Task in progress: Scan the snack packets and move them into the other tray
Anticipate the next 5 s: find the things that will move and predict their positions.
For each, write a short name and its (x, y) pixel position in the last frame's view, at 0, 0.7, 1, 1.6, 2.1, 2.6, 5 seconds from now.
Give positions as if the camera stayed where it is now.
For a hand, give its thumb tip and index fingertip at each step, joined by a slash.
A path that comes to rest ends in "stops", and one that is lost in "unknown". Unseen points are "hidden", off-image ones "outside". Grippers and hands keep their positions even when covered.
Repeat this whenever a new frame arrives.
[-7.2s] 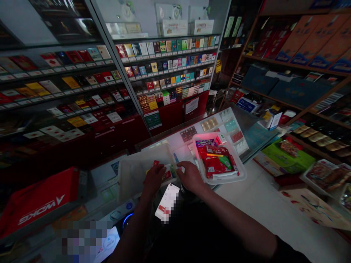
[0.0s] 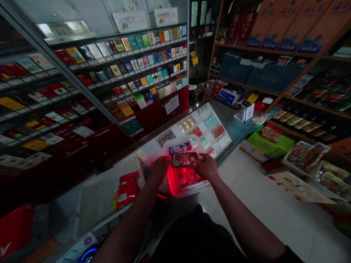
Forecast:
dark red snack packet: (184, 159) (171, 173) (173, 177) (157, 175) (133, 180) (124, 182) (126, 179)
yellow and pink snack packet: hidden (187, 157) (187, 157) (187, 157) (187, 157) (187, 157) (168, 167)
left hand: (171, 161)/(173, 160) (152, 178)/(155, 175) (154, 180)/(156, 177) (136, 182)/(139, 177) (107, 190)/(112, 187) (103, 196)/(105, 194) unknown
right hand: (197, 162)/(198, 155) (181, 179)/(183, 179) (183, 184)/(184, 185) (166, 179)/(166, 179) (139, 183)/(139, 183) (127, 187)/(131, 187) (175, 168)/(173, 165)

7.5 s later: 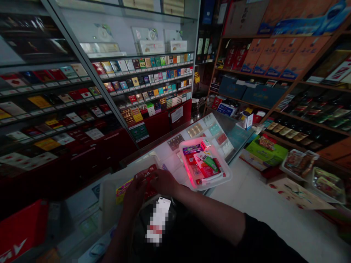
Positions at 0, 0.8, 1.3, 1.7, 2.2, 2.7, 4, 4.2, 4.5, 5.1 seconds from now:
green and white snack packet: (208, 160) (205, 156) (208, 156) (206, 155) (196, 158) (184, 163) (140, 185) (139, 184) stops
left hand: (147, 180)/(146, 177) (203, 160)/(202, 159) (207, 156)/(205, 156) (205, 154)/(204, 155) (193, 152)/(192, 152) (180, 162)/(180, 161) (135, 180)/(134, 182) (135, 180)/(133, 182) (153, 169)/(151, 170) (198, 163)/(197, 163)
right hand: (153, 181)/(149, 179) (209, 159)/(208, 160) (214, 161)/(213, 162) (215, 158)/(213, 156) (204, 160)/(201, 160) (192, 165)/(189, 165) (149, 183)/(148, 187) (149, 181)/(149, 186) (161, 173)/(160, 177) (208, 161)/(208, 163)

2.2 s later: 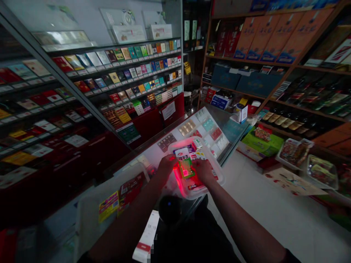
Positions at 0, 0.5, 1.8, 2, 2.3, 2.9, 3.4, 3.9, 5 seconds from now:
green and white snack packet: (185, 163) (171, 170) (124, 200) (123, 199) stops
white and red snack packet: (202, 158) (202, 158) (202, 158) (202, 158) (202, 158) (196, 165) (196, 165) (195, 165) (169, 170)
left hand: (180, 159)/(180, 159) (165, 172)/(166, 170) (114, 198)/(115, 199) (114, 198)/(114, 199) (133, 184)/(132, 184) (186, 171)/(185, 171) (197, 169)/(194, 170) (193, 168)/(191, 168) (156, 178)/(157, 175)
right hand: (194, 166)/(191, 166) (179, 173)/(177, 174) (131, 200)/(129, 205) (131, 198)/(130, 204) (144, 187)/(143, 191) (199, 166)/(199, 167) (200, 165)/(201, 166) (203, 166)/(203, 166) (178, 175)/(177, 177)

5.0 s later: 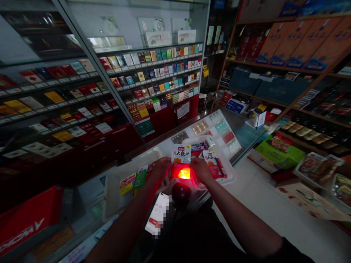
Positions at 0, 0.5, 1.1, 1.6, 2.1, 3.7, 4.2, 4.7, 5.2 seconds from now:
white and red snack packet: (182, 161) (167, 162) (147, 177) stops
thin red snack stick: hidden hidden hidden hidden hidden (206, 163) (196, 163) (189, 172) (180, 172)
left hand: (172, 164)/(173, 162) (158, 165)/(160, 164) (139, 181)/(140, 180) (139, 177)/(138, 178) (171, 164)/(171, 164) (206, 166)/(208, 163) (190, 165)/(190, 163) (176, 172)/(178, 170) (168, 174)/(168, 170)
right hand: (191, 165)/(190, 166) (176, 165)/(176, 167) (154, 178)/(155, 180) (156, 175)/(157, 179) (183, 162)/(182, 165) unknown

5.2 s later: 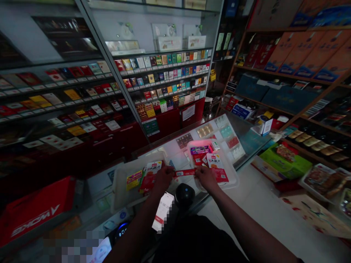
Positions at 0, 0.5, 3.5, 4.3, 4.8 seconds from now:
thin red snack stick: (185, 172) (155, 175) hidden hidden hidden
white and red snack packet: (217, 167) (217, 167) (201, 162) (186, 168) (172, 161)
left hand: (173, 173)/(174, 170) (144, 180)/(145, 177) (192, 167)/(192, 166) (175, 170)/(176, 169) (162, 166)/(164, 165)

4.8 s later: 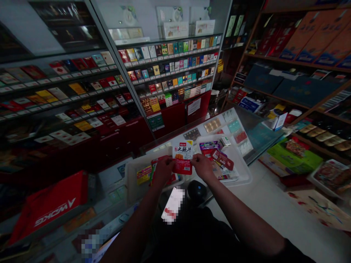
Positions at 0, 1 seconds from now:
white and red snack packet: (183, 157) (151, 175)
left hand: (174, 162)/(175, 160) (142, 180)/(142, 179)
right hand: (192, 161)/(192, 162) (157, 176)/(157, 177)

